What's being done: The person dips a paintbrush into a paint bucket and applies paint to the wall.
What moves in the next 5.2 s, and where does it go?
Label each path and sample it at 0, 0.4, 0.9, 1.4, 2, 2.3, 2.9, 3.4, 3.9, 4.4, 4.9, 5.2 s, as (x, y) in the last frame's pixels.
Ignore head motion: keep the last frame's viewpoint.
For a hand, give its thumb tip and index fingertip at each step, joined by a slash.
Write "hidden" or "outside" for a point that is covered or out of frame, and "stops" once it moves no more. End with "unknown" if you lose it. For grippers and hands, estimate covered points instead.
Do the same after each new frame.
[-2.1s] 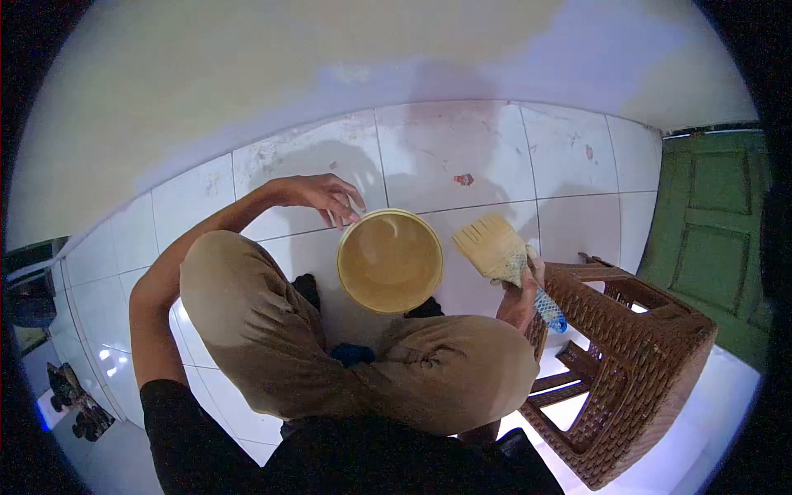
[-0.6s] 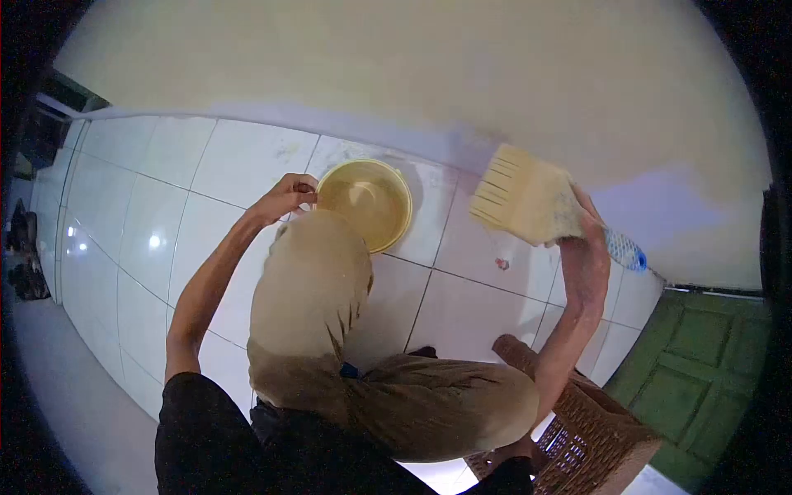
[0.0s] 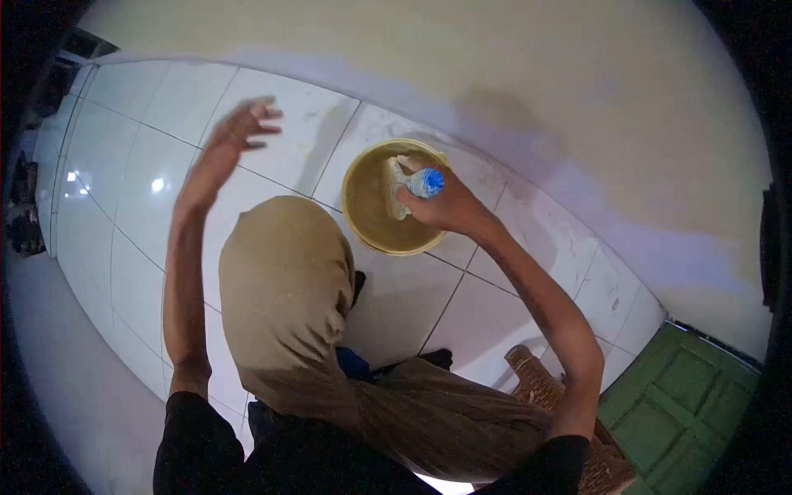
wide paintbrush with blue handle: (408, 186) (389, 188) (393, 189) (392, 191) (393, 192) (397, 191) (435, 182) (462, 176) (465, 171) (405, 191) (404, 200) (399, 202)
left hand: (263, 111)/(273, 103) (478, 102)/(457, 63) (418, 55)/(402, 31) (420, 52)/(403, 27) (416, 57)/(402, 30) (411, 55)/(396, 36) (425, 64)/(412, 40) (448, 73)/(431, 52) (443, 72)/(426, 46) (451, 74)/(431, 40) (457, 75)/(435, 43) (463, 76)/(436, 43)
right hand: (402, 190)/(401, 166) (382, 182)/(386, 169) (387, 190)/(392, 178) (384, 192)/(392, 188) (387, 197)/(392, 186) (390, 192)/(394, 176) (443, 174)/(435, 164) (489, 159)/(464, 159) (497, 155)/(467, 148) (397, 184)/(398, 165) (402, 194)/(401, 176) (416, 222)/(393, 179)

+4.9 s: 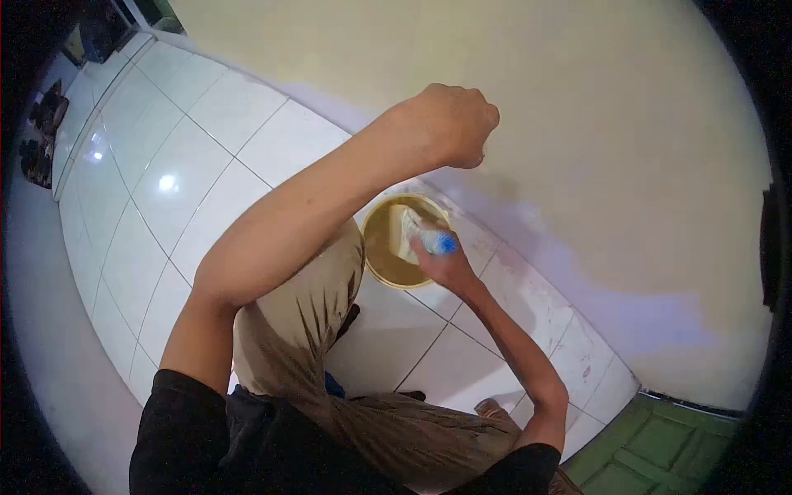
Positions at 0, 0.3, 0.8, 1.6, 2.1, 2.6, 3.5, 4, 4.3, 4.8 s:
wide paintbrush with blue handle: (417, 238) (411, 241) (419, 240) (416, 243) (420, 242) (426, 238) (441, 215) (474, 209) (543, 228) (538, 273)
brown woven plastic stool: (495, 413) (495, 413) (495, 413) (495, 413) (495, 413) (495, 413) (495, 413) (495, 413) (495, 413) outside
left hand: (474, 151)/(464, 128) (477, 152)/(465, 129) (479, 155)/(466, 132) (478, 154)/(465, 129) (478, 152)/(465, 132) (480, 154)/(467, 131) (470, 145)/(466, 121) (529, 125)/(528, 103) (656, 444)/(672, 418) outside/(590, 490)
right hand: (417, 232)/(418, 220) (421, 260)/(410, 223) (423, 257)/(422, 221) (413, 261)/(423, 229) (421, 260)/(428, 228) (417, 252)/(427, 231) (466, 199)/(449, 215) (508, 191)/(484, 201) (568, 240)/(544, 234) (559, 298)/(546, 295)

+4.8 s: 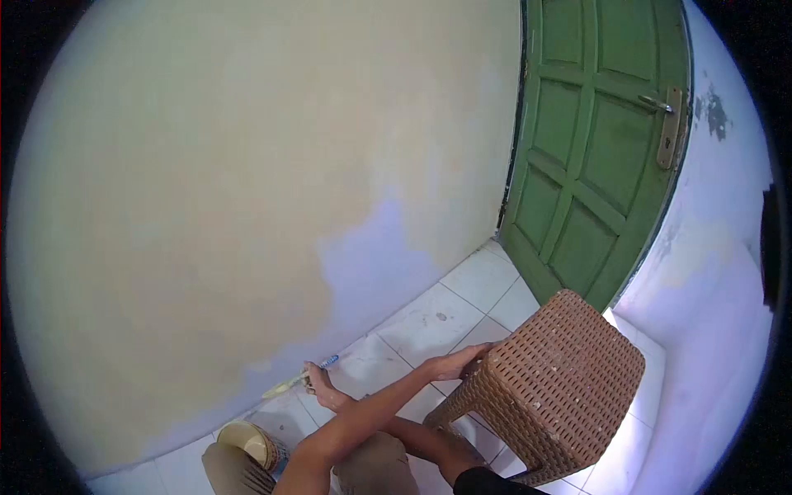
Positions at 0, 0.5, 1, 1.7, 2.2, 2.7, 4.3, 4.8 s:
wide paintbrush with blue handle: (297, 379) (280, 387) (304, 372) (394, 385) (376, 364) (340, 349) (356, 261) (336, 261)
brown woven plastic stool: (548, 390) (545, 379) (554, 378) (560, 353) stops
left hand: (491, 342)/(502, 347) (499, 346)/(513, 344) (529, 340)/(540, 350) (341, 360)/(333, 361) outside outside outside (269, 344)/(263, 327)
right hand: (321, 367)/(316, 376) (289, 370)/(287, 378) (321, 359)/(317, 366) (407, 378)/(406, 385) (393, 354)/(391, 359) (349, 332)/(347, 340) (368, 268)/(363, 268) (343, 274)/(341, 267)

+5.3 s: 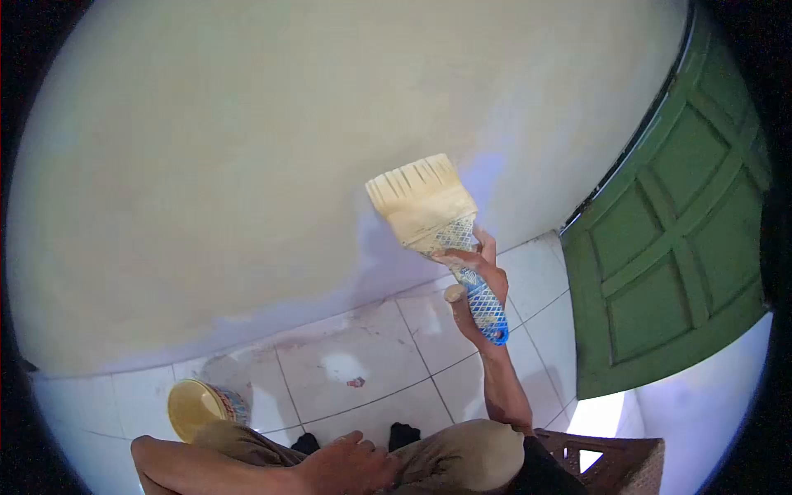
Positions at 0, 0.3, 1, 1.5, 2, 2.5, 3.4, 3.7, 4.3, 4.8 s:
wide paintbrush with blue handle: (444, 236) (433, 229) (416, 229) (409, 228) (428, 225) (452, 214) (503, 202) (513, 200) (514, 204) (504, 216)
left hand: (385, 484)/(393, 459) (389, 473)/(396, 448) (406, 464)/(403, 438) (399, 457)/(397, 429) (405, 458)/(397, 431) (398, 454)/(394, 431) (395, 456)/(391, 432) (403, 459)/(401, 426) (399, 460)/(398, 427) (408, 464)/(403, 427)
right hand: (444, 292)/(441, 252) (424, 282)/(439, 227) (415, 260)/(418, 228) (400, 247)/(413, 224) (425, 238)/(432, 224) (449, 230)/(454, 218) (502, 209)/(504, 204) (517, 205)/(517, 201) (515, 211)/(515, 206) (506, 223)/(507, 217)

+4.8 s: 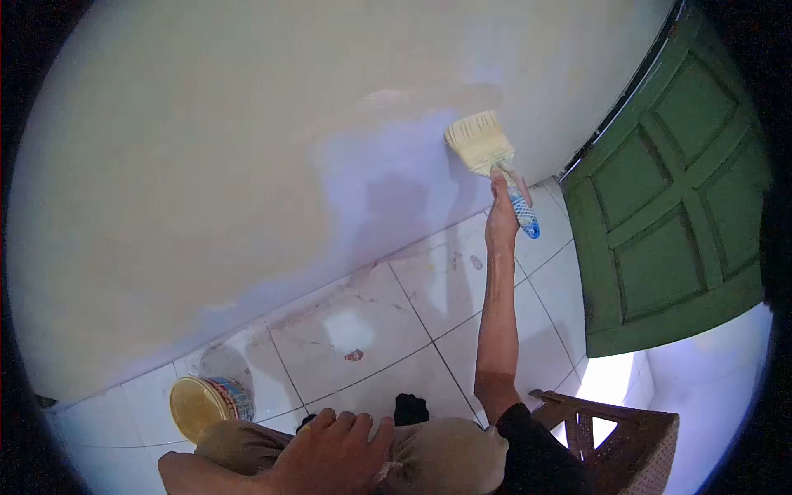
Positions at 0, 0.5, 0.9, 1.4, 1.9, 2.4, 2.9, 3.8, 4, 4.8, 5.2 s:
wide paintbrush with blue handle: (493, 162) (483, 183) (479, 189) (475, 196) (478, 192) (461, 150) (469, 155) (465, 172) (461, 180) (452, 203) (457, 188)
left hand: (389, 466)/(382, 424) (378, 467)/(379, 423) (371, 468)/(385, 418) (391, 466)/(385, 415) (361, 457)/(370, 409) (381, 458)/(374, 406) (364, 449)/(366, 404) (361, 450)/(362, 407) stops
right hand: (495, 171)/(497, 164) (483, 190)/(484, 183) (480, 196)/(481, 190) (473, 201)/(474, 195) (521, 204)/(491, 205) (502, 177)/(470, 175) (486, 161)/(481, 148) (465, 175)/(461, 168) (466, 182)/(460, 177) (453, 204)/(448, 200) (455, 185)/(448, 182)

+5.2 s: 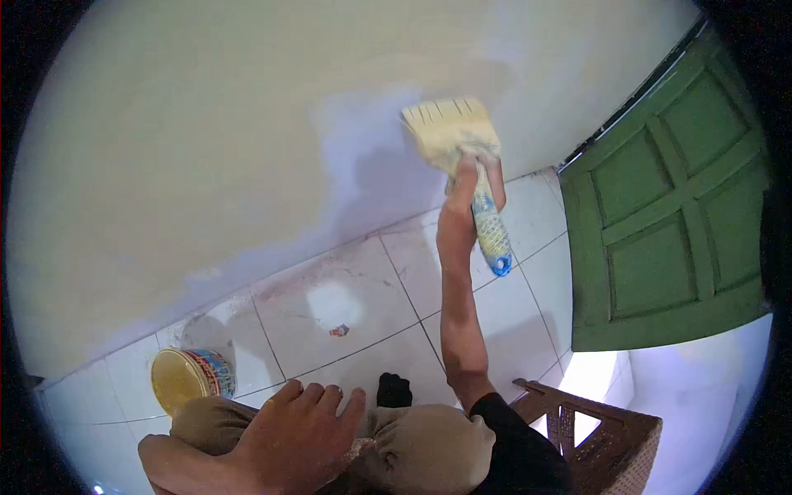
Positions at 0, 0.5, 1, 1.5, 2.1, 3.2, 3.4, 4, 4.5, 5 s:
wide paintbrush with blue handle: (465, 162) (429, 139) (421, 172) (438, 164) (389, 163) (354, 161) (356, 174) (392, 190) (350, 227) (369, 190)
left hand: (347, 441)/(352, 393) (342, 433)/(344, 385) (337, 438)/(347, 386) (338, 433)/(354, 380) (343, 428)/(346, 381) (336, 432)/(340, 385) (339, 429)/(342, 384) (349, 435)/(350, 388) (359, 443)/(349, 395) (353, 456)/(341, 409)
right hand: (464, 158)/(456, 155) (429, 143)/(423, 138) (426, 172)/(420, 167) (439, 160)/(429, 154) (382, 170)/(379, 166) (359, 163)/(352, 159) (355, 182)/(350, 178) (388, 197)/(382, 184) (350, 220)/(345, 216) (365, 192)/(363, 188)

